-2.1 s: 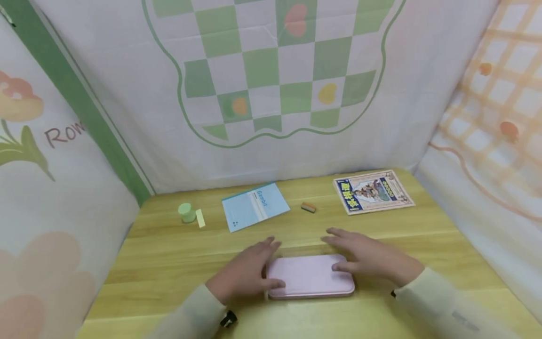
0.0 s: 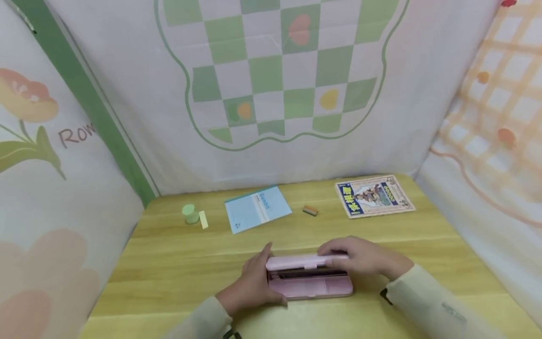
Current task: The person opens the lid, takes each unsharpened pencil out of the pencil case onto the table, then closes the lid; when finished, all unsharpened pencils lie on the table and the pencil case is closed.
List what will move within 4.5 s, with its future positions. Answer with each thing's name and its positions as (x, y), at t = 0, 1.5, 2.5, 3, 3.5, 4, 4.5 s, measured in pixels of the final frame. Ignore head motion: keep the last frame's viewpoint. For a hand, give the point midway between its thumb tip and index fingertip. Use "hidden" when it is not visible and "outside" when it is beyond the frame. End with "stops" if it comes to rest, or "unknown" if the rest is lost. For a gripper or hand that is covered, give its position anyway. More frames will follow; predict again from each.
pink pencil case: (309, 275) (309, 259) stops
yellow pencil: hidden (308, 267) (308, 267) (306, 268) (308, 271) (312, 266) (342, 247)
right hand: (333, 258) (339, 222) (333, 268) (333, 271) (335, 275) (340, 270) (368, 256)

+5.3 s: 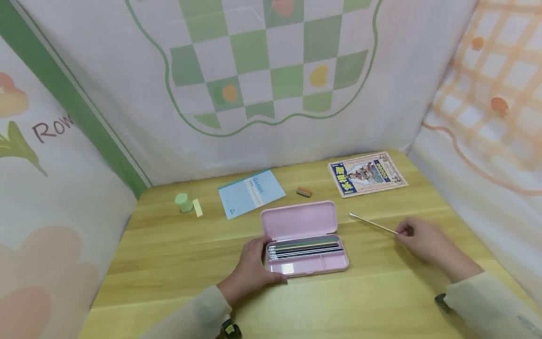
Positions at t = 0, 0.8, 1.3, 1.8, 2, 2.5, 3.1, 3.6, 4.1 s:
dark green pencil: (305, 253) (305, 253) (305, 253) (303, 255) (303, 256) (321, 230) (369, 213) (385, 219) (385, 227)
right hand: (407, 236) (368, 243) (330, 254) (329, 257) (329, 256) (346, 235) (391, 218) (407, 223) (407, 231)

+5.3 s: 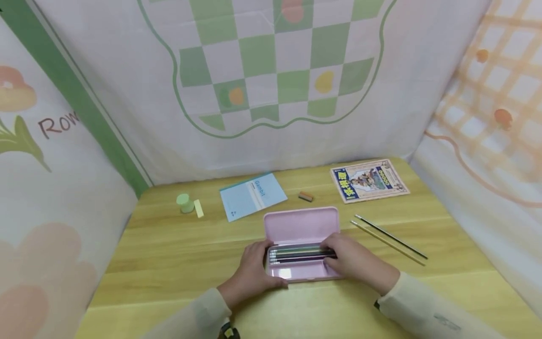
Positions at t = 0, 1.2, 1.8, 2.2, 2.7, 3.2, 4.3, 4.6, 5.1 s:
blue pencil: (303, 259) (305, 259) (326, 243) (371, 211) (387, 219) (391, 227) (393, 236) stops
right hand: (334, 257) (333, 261) (355, 248) (399, 222) (414, 227) (418, 235) (407, 246) (368, 259) (337, 258)

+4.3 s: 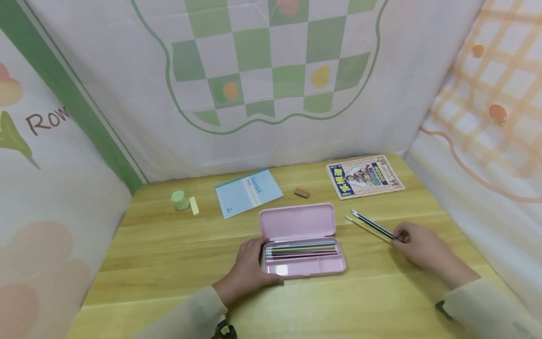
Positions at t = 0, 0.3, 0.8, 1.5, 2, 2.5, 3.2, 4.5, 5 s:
red pencil: (302, 255) (302, 255) (302, 255) (300, 256) (300, 255) (299, 256) (343, 225) (388, 224) (391, 231)
right hand: (402, 242) (363, 255) (333, 255) (333, 256) (334, 257) (326, 257) (371, 231) (415, 234) (415, 239)

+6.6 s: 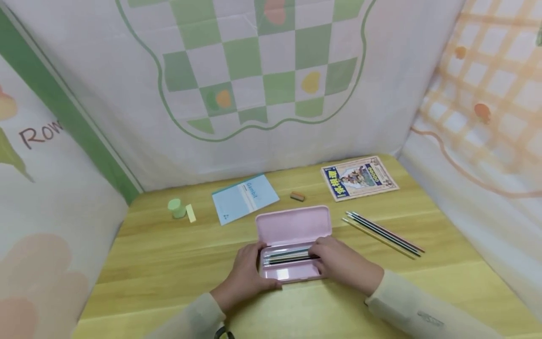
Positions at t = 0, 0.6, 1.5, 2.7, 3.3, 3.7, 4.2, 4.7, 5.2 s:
pale gold pencil: (294, 257) (294, 260) (308, 247) (355, 226) (368, 224) (372, 226) (373, 227) (371, 230) (370, 237)
right hand: (323, 258) (320, 259) (334, 252) (379, 234) (390, 231) (392, 234) (396, 237) (398, 239) (395, 242)

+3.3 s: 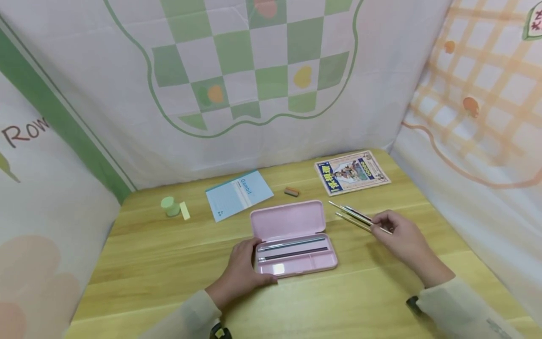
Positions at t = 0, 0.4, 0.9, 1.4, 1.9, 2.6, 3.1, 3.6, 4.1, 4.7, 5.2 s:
pale gold pencil: (361, 218) (364, 220) (365, 221) (363, 224) (362, 230) stops
dark purple pencil: (293, 253) (293, 253) (293, 253) (293, 253) (293, 253) (293, 253) (293, 253) (293, 254) (292, 252) (291, 249) (306, 237)
right hand: (382, 225) (385, 227) (388, 230) (390, 232) (388, 235) (373, 237) (329, 248) (323, 251) (319, 253) (311, 250) (330, 239)

